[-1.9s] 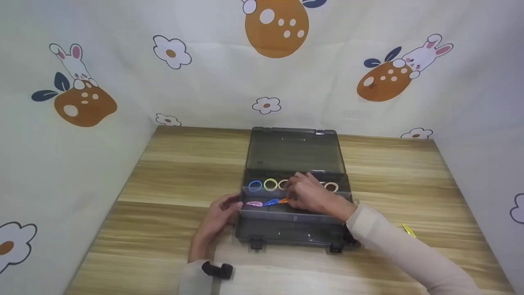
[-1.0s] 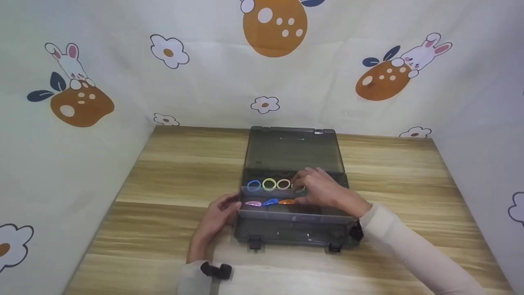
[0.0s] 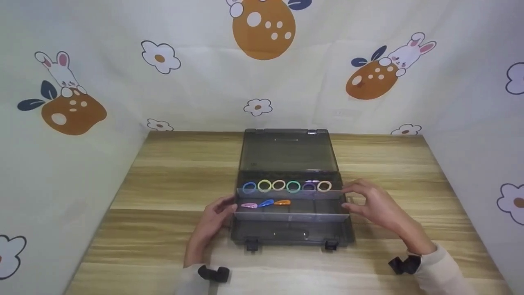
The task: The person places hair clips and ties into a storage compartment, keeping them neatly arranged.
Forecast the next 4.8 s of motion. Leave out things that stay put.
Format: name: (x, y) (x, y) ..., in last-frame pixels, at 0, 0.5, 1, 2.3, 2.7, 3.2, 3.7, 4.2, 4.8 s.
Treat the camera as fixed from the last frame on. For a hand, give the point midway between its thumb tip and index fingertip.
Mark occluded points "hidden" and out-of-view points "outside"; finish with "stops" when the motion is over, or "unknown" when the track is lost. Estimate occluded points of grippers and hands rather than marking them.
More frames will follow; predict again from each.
blue hair clip: hidden (383, 223) (381, 218) (360, 200) (341, 198) (317, 207) (303, 205) stops
right hand: (338, 201) (369, 205) (377, 222) (360, 205) (342, 203) (318, 210) (304, 209) (301, 207) (300, 204)

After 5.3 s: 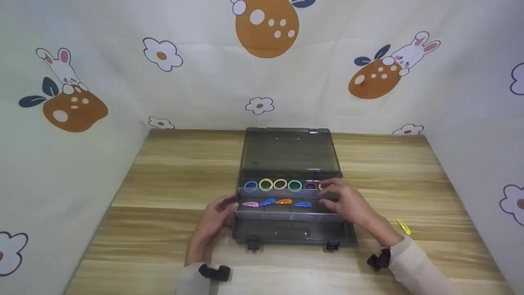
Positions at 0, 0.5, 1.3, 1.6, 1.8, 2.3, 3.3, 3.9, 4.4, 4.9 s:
yellow hair clip: (404, 226) (404, 226) (404, 226) (404, 226) (404, 226) (403, 225) (396, 227) (396, 224) (394, 223) (387, 214)
right hand: (317, 201) (347, 203) (391, 219) (399, 224) (401, 228) (401, 231) (394, 222) (391, 230) (390, 229) (385, 217)

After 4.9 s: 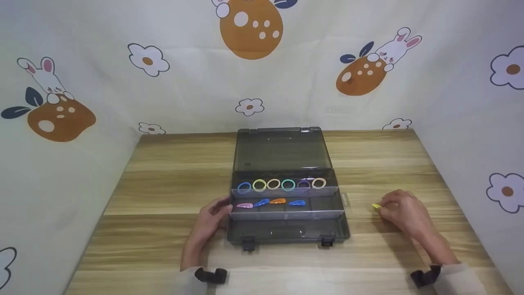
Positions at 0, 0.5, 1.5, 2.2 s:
yellow hair clip: (378, 207) (353, 196) (314, 198) (312, 202)
right hand: (377, 211) (352, 199) (313, 201) (311, 204)

